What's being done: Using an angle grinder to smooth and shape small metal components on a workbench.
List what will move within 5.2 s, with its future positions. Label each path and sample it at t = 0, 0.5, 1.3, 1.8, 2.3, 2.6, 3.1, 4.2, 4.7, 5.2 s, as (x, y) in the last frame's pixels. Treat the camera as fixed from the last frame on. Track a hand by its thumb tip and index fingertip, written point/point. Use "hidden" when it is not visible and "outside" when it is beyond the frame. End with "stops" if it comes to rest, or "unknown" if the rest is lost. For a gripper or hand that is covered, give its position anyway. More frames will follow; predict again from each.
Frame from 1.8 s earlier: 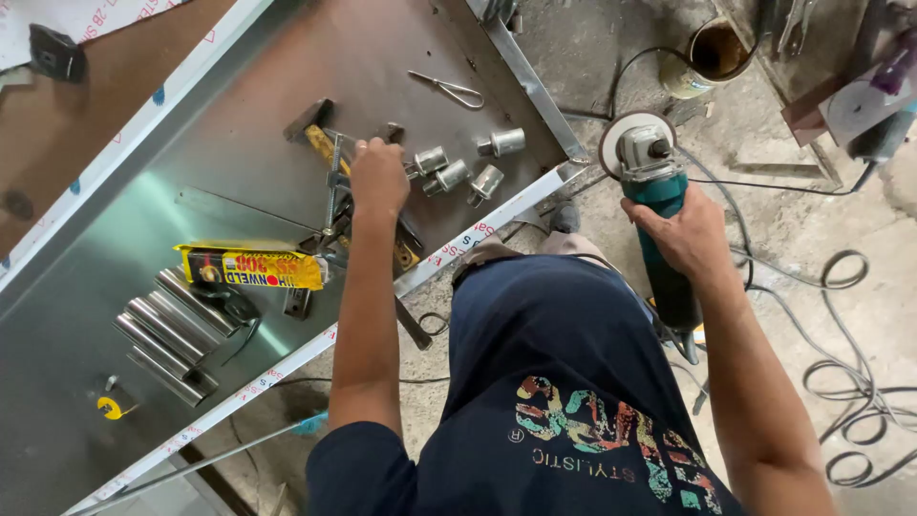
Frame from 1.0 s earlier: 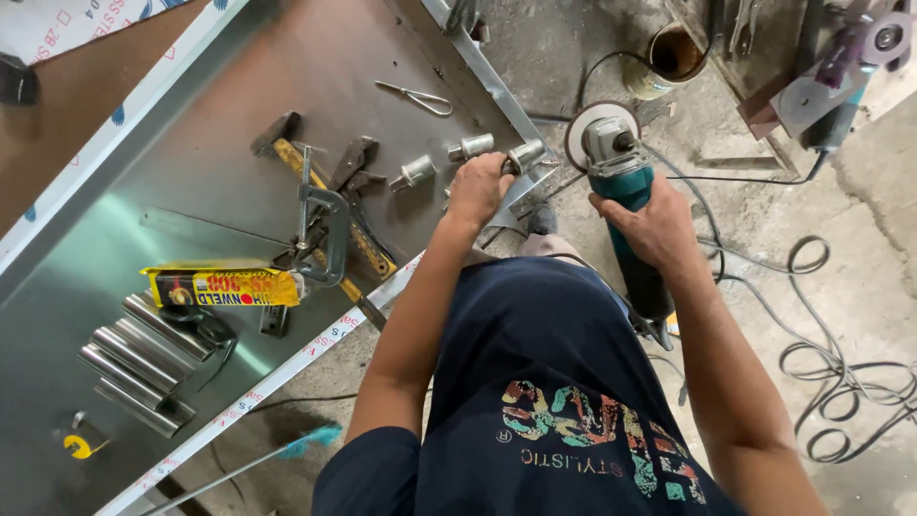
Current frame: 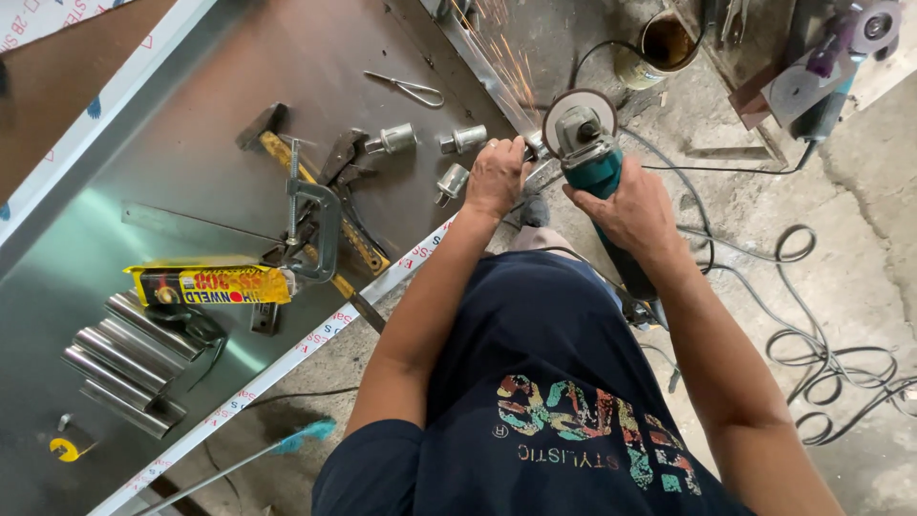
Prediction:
teal angle grinder: (595, 175) (594, 176) (595, 174) (603, 178) (608, 182) (605, 181) (603, 181) (595, 190) (612, 184) (599, 182)
cylindrical steel fitting: (533, 146) (533, 149) (536, 149) (541, 150) (543, 160) stops
left hand: (532, 168)/(522, 146) (533, 165)/(524, 150) (539, 167)/(531, 137) (541, 169)/(532, 138) (551, 181)/(532, 146) (548, 179)/(532, 148) (545, 178)/(535, 148) (548, 179)/(533, 149) (548, 181)/(532, 157) (551, 177)/(533, 161)
right hand: (566, 193)/(614, 176) (566, 197)/(617, 178) (569, 194)/(618, 176) (574, 198)/(626, 183) (581, 199)/(626, 180) (577, 200)/(622, 182) (575, 200)/(621, 182) (569, 211)/(617, 190) (585, 203)/(638, 188) (573, 205)/(620, 184)

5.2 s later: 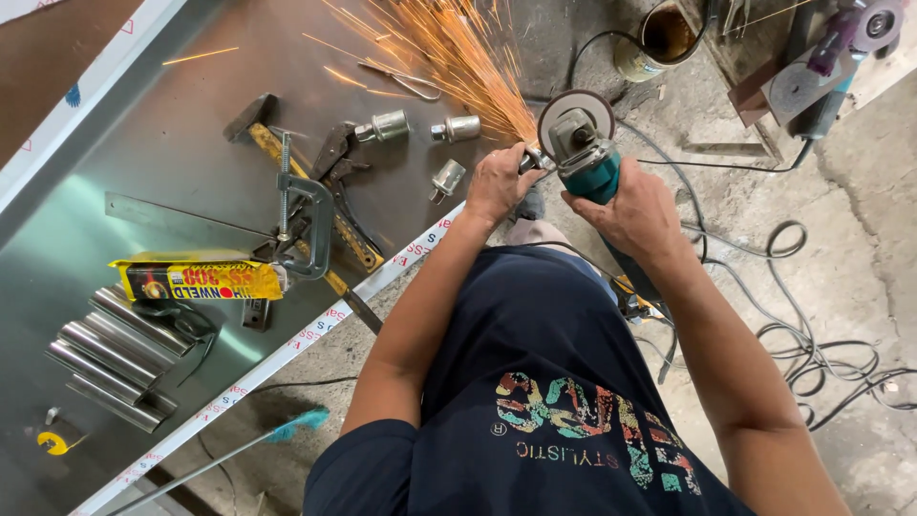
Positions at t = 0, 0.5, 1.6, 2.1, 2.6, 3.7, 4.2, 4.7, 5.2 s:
left hand: (543, 171)/(525, 155) (537, 172)/(524, 154) (529, 171)/(510, 142) (528, 176)/(508, 139) (527, 172)/(515, 151) (524, 170)/(512, 144) (527, 177)/(515, 148) (524, 175)/(513, 147) (516, 167)/(512, 155)

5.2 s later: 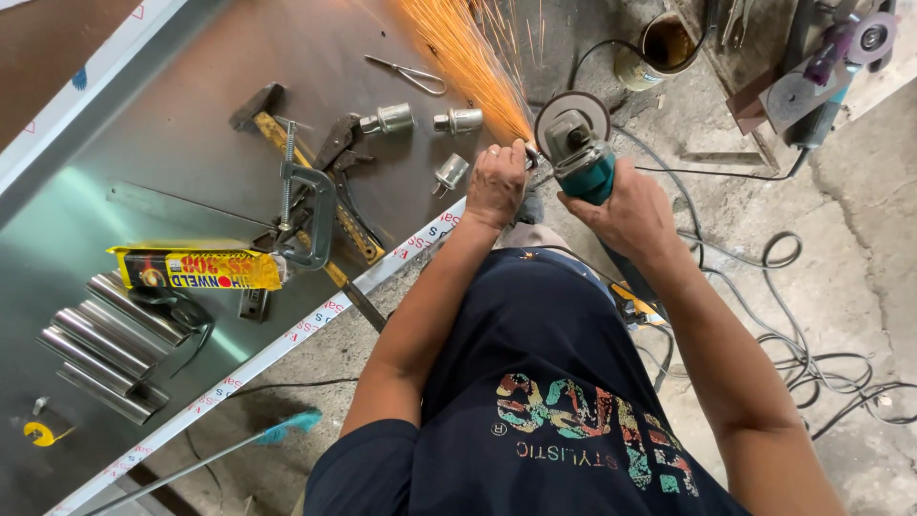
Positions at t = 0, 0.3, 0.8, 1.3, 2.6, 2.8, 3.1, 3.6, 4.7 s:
teal angle grinder: (587, 178) (592, 175) (600, 173) (596, 175) (620, 172) (609, 172) (605, 169) (598, 171) (597, 169)
cylindrical steel fitting: (530, 155) (532, 154) (533, 149) (527, 142) (533, 140) (535, 141) (531, 133) (530, 144) (532, 146)
left hand: (523, 162)/(520, 150) (529, 170)/(522, 143) (532, 172)/(519, 147) (528, 164)/(516, 140) (541, 159)/(516, 137) (543, 166)/(526, 150) (535, 158)/(516, 145) (533, 163)/(521, 135) (537, 165)/(524, 142)
right hand: (562, 200)/(610, 181) (566, 196)/(616, 180) (573, 193)/(624, 179) (570, 196)/(622, 181) (590, 188)/(623, 167) (581, 191)/(621, 169) (575, 188)/(620, 169) stops

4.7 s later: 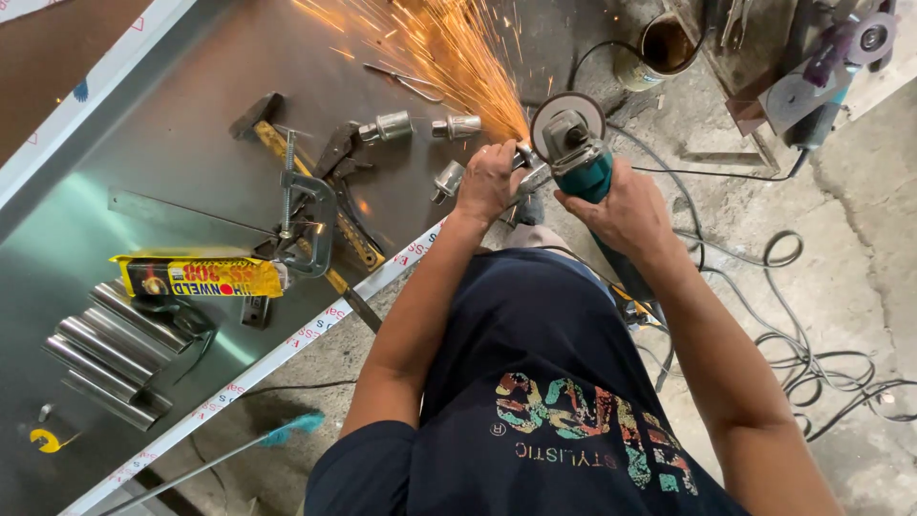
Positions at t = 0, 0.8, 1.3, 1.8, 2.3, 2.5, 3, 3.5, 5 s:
cylindrical steel fitting: (523, 155) (526, 156) (526, 155) (526, 153) (525, 155) (505, 148) (520, 147) stops
left hand: (528, 173)/(515, 151) (528, 174)/(516, 146) (527, 175)/(517, 154) (523, 173)/(511, 151) (524, 176)/(512, 155) (500, 168)/(493, 143) (526, 168)/(509, 157) (520, 171)/(506, 159) (515, 172)/(501, 164)

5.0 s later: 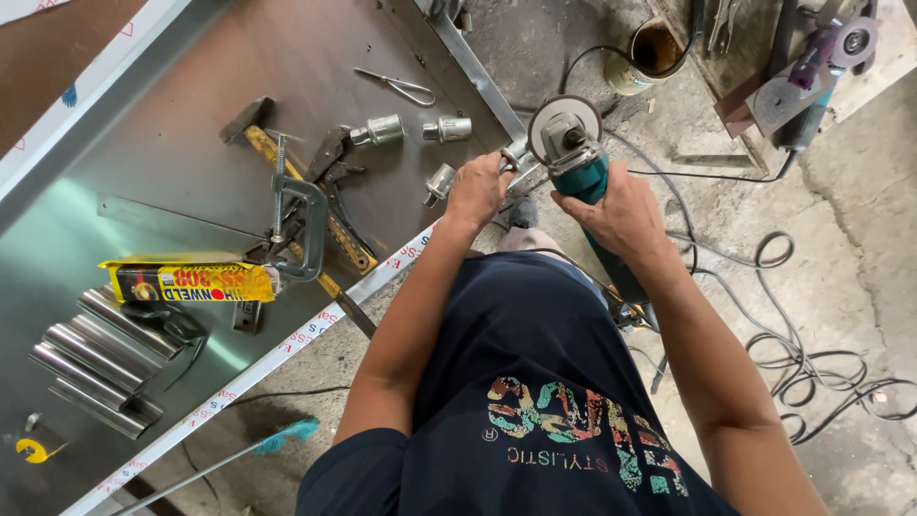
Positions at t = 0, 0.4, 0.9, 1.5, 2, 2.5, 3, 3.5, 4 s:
teal angle grinder: (582, 181) (573, 182) (574, 182) (567, 183) (630, 191) (596, 185) (596, 190) (581, 193) (575, 193)
cylindrical steel fitting: (513, 155) (512, 159) (513, 161) (512, 164) (469, 156) (501, 156) (514, 161) stops
left hand: (513, 175)/(499, 167) (518, 176)/(501, 170) (516, 175)/(500, 169) (517, 178)/(500, 171) (459, 183)/(447, 173) (493, 177)/(481, 159) (520, 182)/(502, 160) (521, 183)/(504, 157) (520, 181)/(507, 154)
right hand: (556, 198)/(604, 184) (548, 203)/(594, 185) (549, 201)/(596, 185) (543, 206)/(588, 183) (597, 199)/(626, 176) (569, 199)/(605, 181) (569, 207)/(611, 197) (553, 208)/(597, 196) (549, 210)/(593, 194)

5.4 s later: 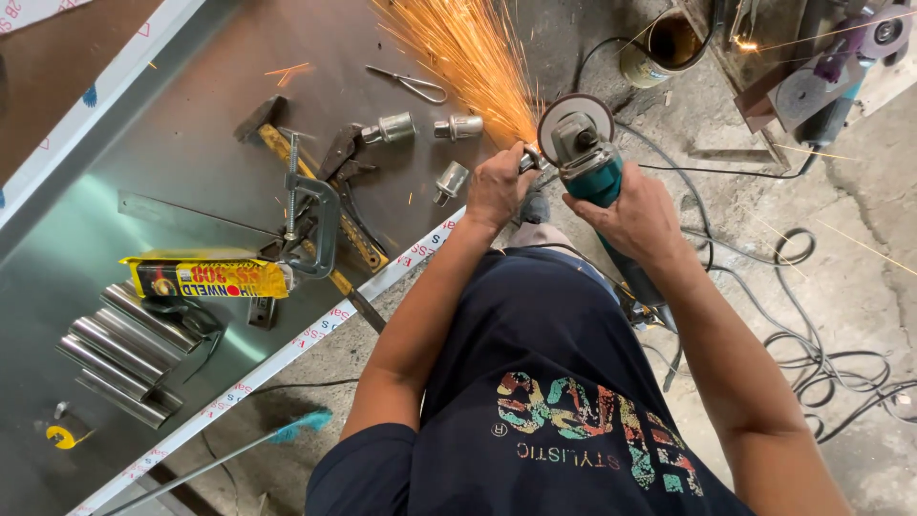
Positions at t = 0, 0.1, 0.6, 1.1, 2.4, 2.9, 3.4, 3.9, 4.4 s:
teal angle grinder: (595, 182) (598, 179) (600, 176) (591, 177) (625, 174) (637, 177) (638, 177) (627, 188) (614, 185)
cylindrical steel fitting: (532, 158) (533, 156) (536, 156) (532, 156) (446, 113) (430, 122) stops
cylindrical steel fitting: (394, 128) (394, 128) (394, 128) (394, 128) (394, 128) (394, 128) (404, 116) (561, 154) (560, 162)
left hand: (537, 173)/(524, 148) (537, 172)/(523, 144) (536, 175)/(522, 143) (534, 174)/(523, 144) (456, 131)/(436, 114) (432, 155)/(414, 144) (412, 144)/(393, 143) (543, 174)/(533, 154) (541, 178)/(531, 143)
right hand: (566, 204)/(613, 186) (571, 200)/(624, 183) (575, 193)/(626, 179) (564, 196)/(613, 181) (594, 187)/(630, 167) (606, 188)/(637, 165) (609, 188)/(636, 169) (599, 198)/(634, 185) (586, 198)/(628, 186)

